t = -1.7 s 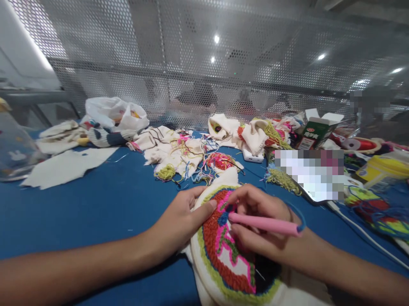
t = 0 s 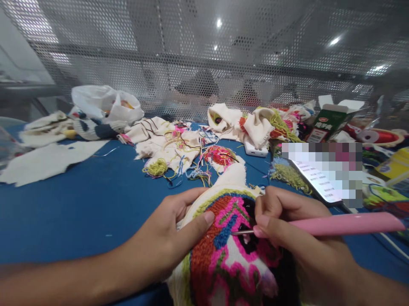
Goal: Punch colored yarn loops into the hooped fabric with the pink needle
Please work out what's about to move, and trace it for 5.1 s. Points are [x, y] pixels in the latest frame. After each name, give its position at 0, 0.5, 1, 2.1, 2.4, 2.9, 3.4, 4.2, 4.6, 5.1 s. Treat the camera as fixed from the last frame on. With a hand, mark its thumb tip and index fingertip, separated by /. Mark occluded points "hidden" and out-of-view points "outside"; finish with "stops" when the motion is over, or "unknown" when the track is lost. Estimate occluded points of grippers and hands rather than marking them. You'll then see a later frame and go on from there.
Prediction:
pink punch needle: [323, 226] [326, 225] [310, 238] [315, 231] [315, 233] [285, 264] [314, 238] [282, 276] [314, 263] [327, 256]
blue yarn strand: hidden hidden hidden hidden hidden [324, 250] [324, 252] [325, 254] [345, 245] [347, 237]
right hand: [254, 211]/[280, 235] [259, 215]/[287, 238] [237, 227]/[258, 246] [252, 222]/[272, 243] [252, 220]/[274, 241] [228, 249]/[247, 260] [251, 223]/[274, 245] [230, 263]/[247, 272] [242, 249]/[261, 258] [249, 242]/[268, 254]

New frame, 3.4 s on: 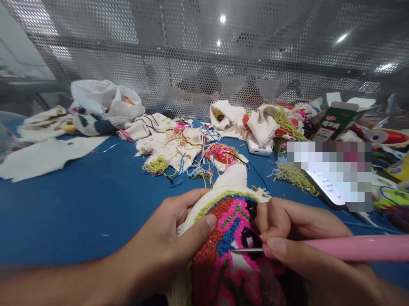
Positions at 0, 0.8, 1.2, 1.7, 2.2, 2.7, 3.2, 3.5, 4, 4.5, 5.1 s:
pink punch needle: [332, 249] [296, 291] [333, 277] [350, 271] [350, 263] [351, 263] [297, 290] [347, 277] [310, 284] [341, 277] [332, 286]
blue yarn strand: [345, 265] [346, 268] [370, 259] [375, 250] [377, 242] [378, 236] [361, 279] [359, 276] [356, 270] hidden hidden
left hand: [227, 214]/[232, 196] [231, 222]/[234, 197] [232, 216]/[236, 199] [231, 215]/[235, 197] [230, 216]/[235, 196] [228, 211]/[234, 195] [230, 222]/[235, 198] [229, 217]/[233, 196] [230, 225]/[234, 200] stops
right hand: [259, 229]/[284, 253] [236, 273]/[255, 282] [249, 257]/[270, 267] [258, 250]/[278, 263] [261, 241]/[289, 259] [267, 238]/[295, 259] [242, 265]/[260, 282] [269, 249]/[303, 282] [248, 252]/[265, 274] [261, 248]/[293, 278] [274, 248]/[318, 286]

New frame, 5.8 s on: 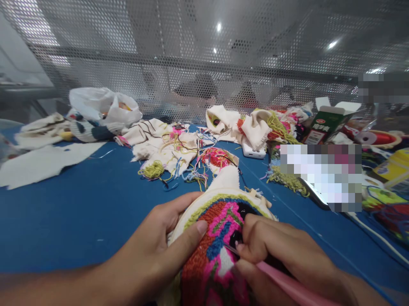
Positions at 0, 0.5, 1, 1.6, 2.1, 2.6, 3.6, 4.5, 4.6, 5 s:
pink punch needle: [284, 281] [289, 285] [283, 279] [317, 231] [324, 240] [319, 267] [303, 282] [291, 283] [290, 283] [276, 282]
blue yarn strand: [323, 241] [323, 255] [323, 254] [327, 213] [334, 214] hidden hidden hidden hidden [295, 232]
left hand: [219, 229]/[224, 198] [218, 224]/[225, 199] [221, 219]/[228, 201] [220, 214]/[226, 201] [220, 213]/[226, 202] [219, 216]/[225, 203] [217, 217]/[224, 201] [217, 220]/[225, 199] [216, 220]/[225, 200] [217, 215]/[226, 199]
right hand: [243, 258]/[260, 278] [227, 259]/[245, 273] [231, 252]/[243, 259] [246, 227]/[264, 247] [251, 228]/[270, 250] [244, 248]/[267, 261] [250, 252]/[283, 280] unknown

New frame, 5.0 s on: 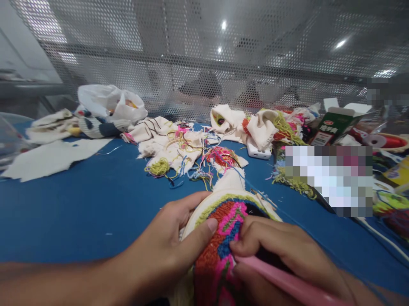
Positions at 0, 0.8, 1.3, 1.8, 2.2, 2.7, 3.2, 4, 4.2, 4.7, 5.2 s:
pink punch needle: [288, 283] [275, 287] [322, 284] [272, 289] [295, 286] [292, 287] [336, 260] [290, 250] [284, 247] [307, 257] [283, 272]
embroidery hoop with colorful fabric: [235, 258] [235, 258] [236, 257] [237, 258] [237, 258] [238, 258] [239, 258] [249, 276] [249, 276] [243, 270] [234, 249]
blue yarn strand: [307, 234] [307, 251] [312, 256] [318, 261] [319, 251] [315, 253] [342, 251] [392, 247] [407, 246] [312, 223] [312, 223]
left hand: [226, 215]/[233, 199] [226, 216]/[232, 202] [229, 219]/[232, 201] [229, 220]/[233, 202] [231, 218]/[235, 201] [236, 225]/[236, 206] [234, 223]/[236, 204] [366, 149]/[346, 169] outside [239, 205]/[217, 217] [231, 226]/[240, 201]
right hand: [243, 265]/[251, 277] [240, 272]/[250, 289] [257, 253]/[292, 281] [233, 274]/[248, 283] [241, 266]/[245, 270] [239, 269]/[258, 277] [253, 250]/[275, 257] [250, 262]/[255, 260] [249, 258]/[248, 258] [251, 248]/[261, 258] [242, 260]/[267, 269]

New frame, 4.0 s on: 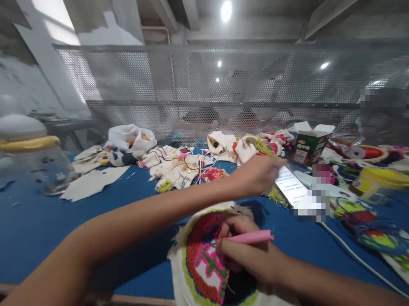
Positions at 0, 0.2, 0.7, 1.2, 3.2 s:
pink punch needle: [246, 238] [244, 237] [251, 238] [233, 246] [227, 256]
embroidery hoop with colorful fabric: [220, 258] [220, 258] [218, 256] [213, 242] [209, 245]
blue yarn strand: [330, 238] [339, 237] [280, 224] stops
left hand: [285, 168]/[284, 181] [340, 180]/[333, 180] [214, 209]/[203, 220] [207, 222]/[218, 208] [200, 220]/[211, 202]
right hand: [220, 247]/[223, 245] [220, 246]/[220, 246] [219, 236]/[225, 242] [210, 240]/[228, 249] [214, 251]/[219, 255]

